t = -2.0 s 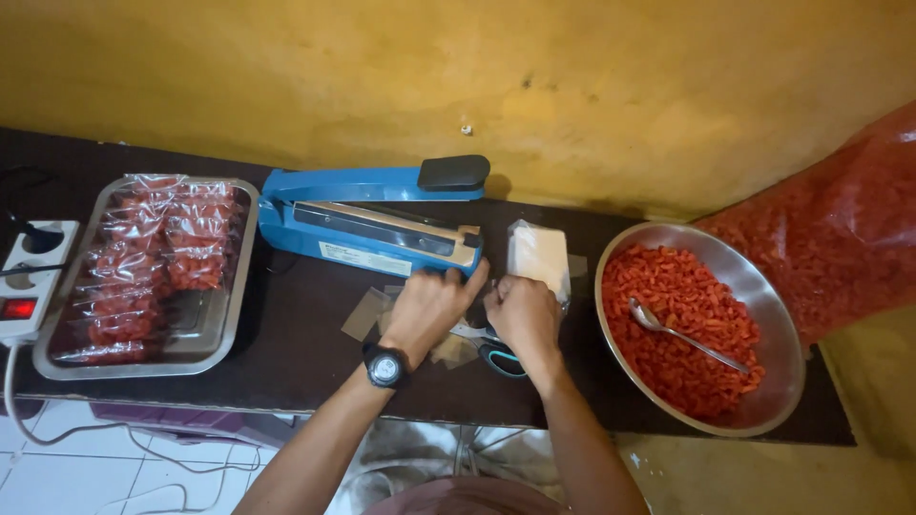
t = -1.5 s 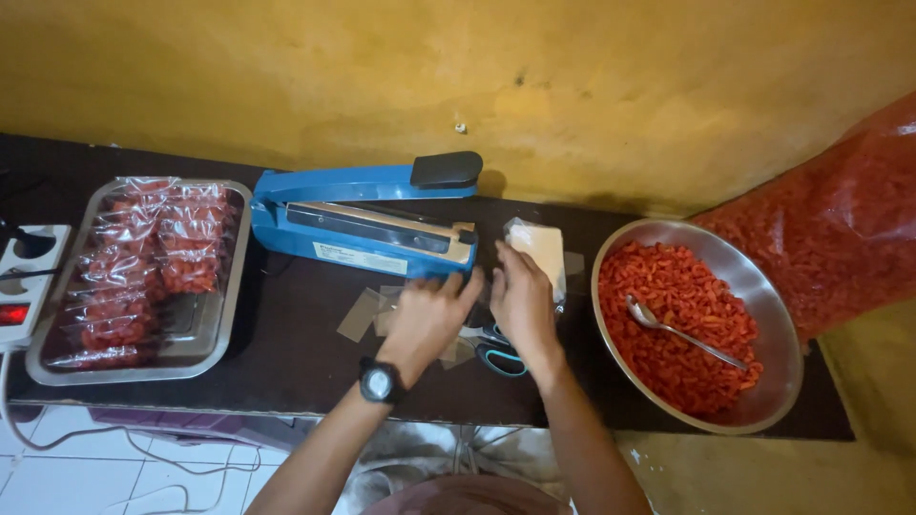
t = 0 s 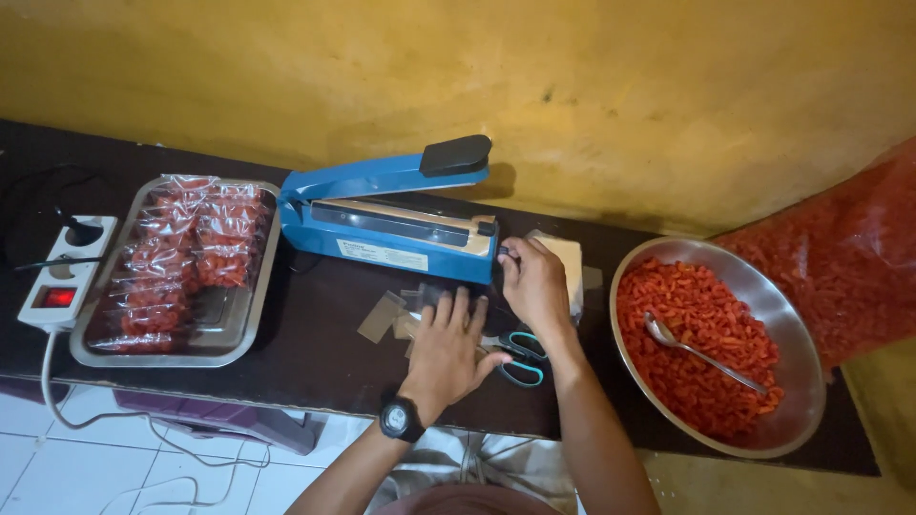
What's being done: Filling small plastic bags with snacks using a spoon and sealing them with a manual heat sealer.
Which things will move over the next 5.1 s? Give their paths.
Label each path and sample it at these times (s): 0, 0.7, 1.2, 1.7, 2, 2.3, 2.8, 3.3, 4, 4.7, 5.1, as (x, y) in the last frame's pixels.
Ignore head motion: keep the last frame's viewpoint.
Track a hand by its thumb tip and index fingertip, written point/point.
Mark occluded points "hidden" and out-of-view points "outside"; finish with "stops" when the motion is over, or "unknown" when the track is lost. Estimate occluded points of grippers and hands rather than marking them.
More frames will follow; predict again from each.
small clear plastic bag: hidden hidden hidden hidden hidden hidden hidden hidden hidden (589, 314) (606, 328)
scissors with black and teal handles: (499, 342) (499, 342) (485, 332) (491, 329) (460, 325) stops
left hand: (512, 357)/(483, 302) (470, 337)/(472, 306) (459, 370)/(405, 307) (432, 343)/(408, 303) (540, 353)/(530, 320) (588, 298)/(582, 304) (536, 298)/(538, 289) (523, 299)/(534, 292) (524, 306)/(535, 296) (540, 293)/(541, 298) (536, 305)/(539, 294)
right hand: (502, 260)/(503, 249) (502, 274)/(501, 267) (485, 365)/(496, 334) (498, 351)/(501, 323) (511, 366)/(511, 338) (630, 398)/(623, 380) (549, 343)/(543, 302) (548, 312)/(544, 288) (548, 303)/(544, 304) (610, 295)/(609, 299) (643, 310)/(637, 304)

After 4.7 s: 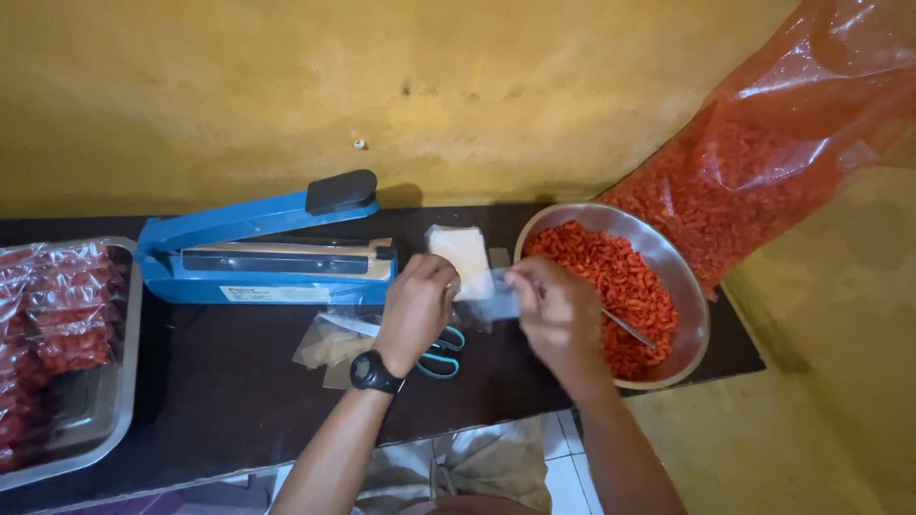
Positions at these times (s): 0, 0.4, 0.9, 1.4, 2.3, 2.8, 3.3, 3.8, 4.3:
metal spoon: (613, 318) (613, 318) (613, 318) (613, 318) (613, 318) (613, 318) (598, 305) (618, 290) (631, 296)
small clear plastic bag: (494, 298) (513, 306) (560, 295) (611, 282) (607, 270) (606, 267) (586, 256) (592, 262) (589, 267)
left hand: (451, 286)/(453, 290) (450, 299)/(450, 287) (550, 287)/(543, 235) (611, 282)/(617, 260) (612, 274)/(615, 261) (606, 269)/(609, 265) (573, 252)/(578, 244) (581, 260)/(582, 252) (581, 263)/(581, 257)
right hand: (509, 274)/(509, 278) (542, 281)/(536, 277) (570, 285)/(569, 270) (617, 280)/(618, 295) (599, 275)/(600, 278) (602, 274)/(597, 264) (598, 315)/(604, 314) (619, 320)/(627, 328) (633, 298)/(631, 303)

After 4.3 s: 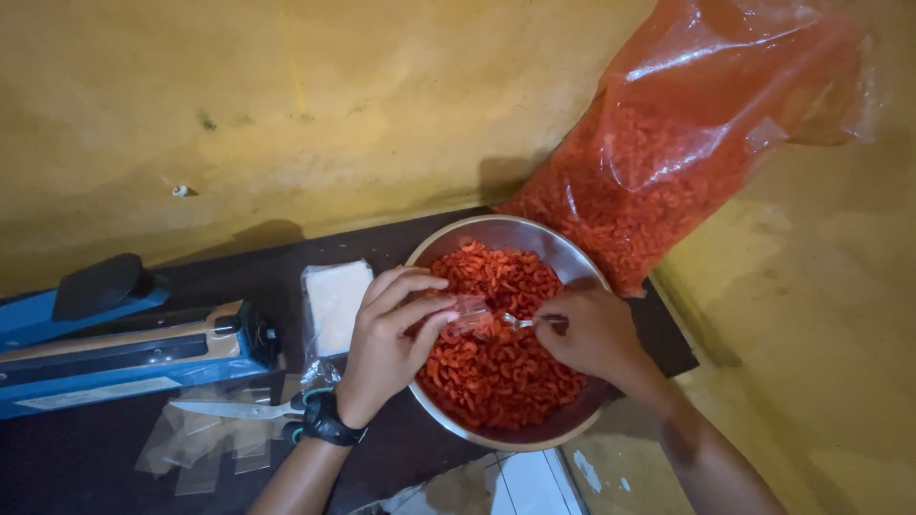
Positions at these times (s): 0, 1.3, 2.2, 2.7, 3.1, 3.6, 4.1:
metal spoon: (535, 322) (562, 310) (532, 306) (518, 328) (519, 327) (513, 326) (520, 321)
small clear plastic bag: (464, 313) (482, 316) (488, 311) (478, 293) stops
left hand: (453, 310)/(453, 302) (476, 313)/(479, 305) (491, 313)/(490, 299) (467, 292)/(473, 282) stops
right hand: (538, 324)/(539, 327) (569, 315)/(575, 315) (532, 304)/(548, 315) (519, 327)/(531, 339) (522, 331)/(526, 331) (512, 330)/(514, 323) (521, 324)/(528, 322)

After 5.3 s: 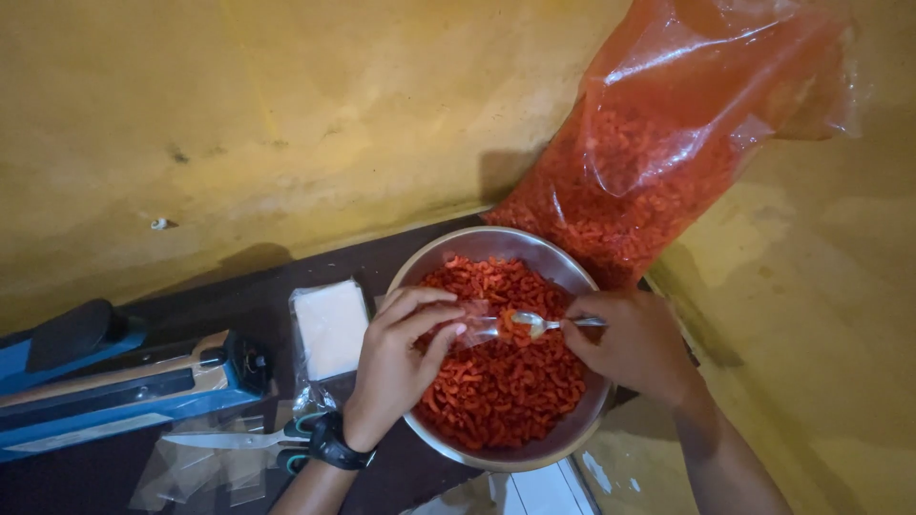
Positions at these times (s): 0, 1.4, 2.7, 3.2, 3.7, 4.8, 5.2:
metal spoon: (558, 323) (545, 312) (519, 340) (521, 339) (528, 340) (556, 308) (540, 313)
right hand: (563, 327)/(567, 325) (555, 305)/(556, 321) (520, 348)/(526, 340) (524, 345)/(528, 342) (530, 345)/(532, 339) (567, 307)/(566, 307) (554, 308)/(553, 308)

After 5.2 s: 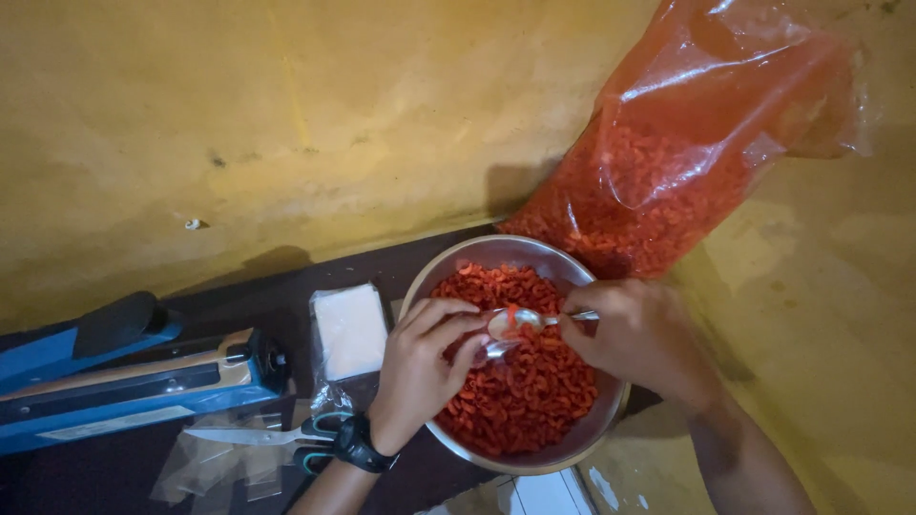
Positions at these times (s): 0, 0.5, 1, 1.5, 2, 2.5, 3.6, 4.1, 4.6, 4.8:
metal spoon: (554, 319) (540, 316) (521, 358) (541, 344) (542, 340) (535, 345) (581, 306) (550, 302) (556, 297) (552, 335)
small clear plastic bag: (491, 336) (492, 329) (490, 321) (486, 323) (487, 321) (486, 324) (486, 322) (485, 325) (477, 316) (477, 316)
right hand: (568, 314)/(566, 315) (544, 312)/(563, 326) (523, 364)/(530, 360) (546, 352)/(548, 347) (546, 342)/(549, 337) (532, 348)/(539, 347) (592, 316)/(600, 310) (556, 313)/(572, 322) (563, 294)/(578, 317) (561, 331)/(571, 348)

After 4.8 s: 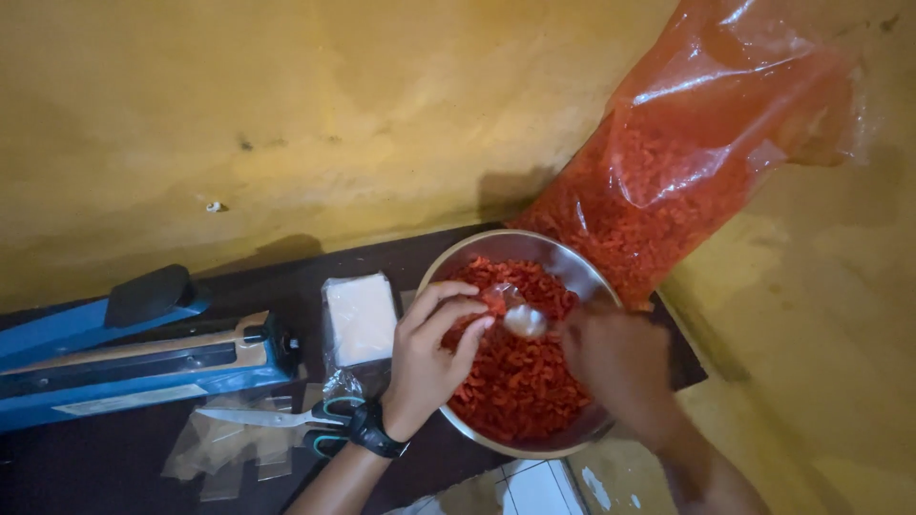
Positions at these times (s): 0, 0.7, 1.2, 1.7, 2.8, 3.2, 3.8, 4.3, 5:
metal spoon: (558, 329) (525, 359) (490, 390) stops
small clear plastic bag: (492, 303) (479, 352) (284, 458) (264, 457) (297, 415) (269, 448) (274, 440) (309, 397) (284, 431)
left hand: (485, 318)/(486, 308) (475, 370)/(472, 338) (290, 472)/(286, 428) (226, 477)/(229, 421) outside/(172, 463) (268, 466)/(242, 420) (268, 467)/(235, 408) (148, 487)/(185, 429) (272, 427)/(277, 416)
right hand: (568, 324)/(577, 341) (513, 360)/(519, 327) (317, 446)/(313, 443) (285, 434)/(297, 432) (315, 397)/(312, 401) (281, 430)/(282, 423) (291, 424)/(295, 417) (314, 382)/(314, 379) (295, 410)/(288, 400)

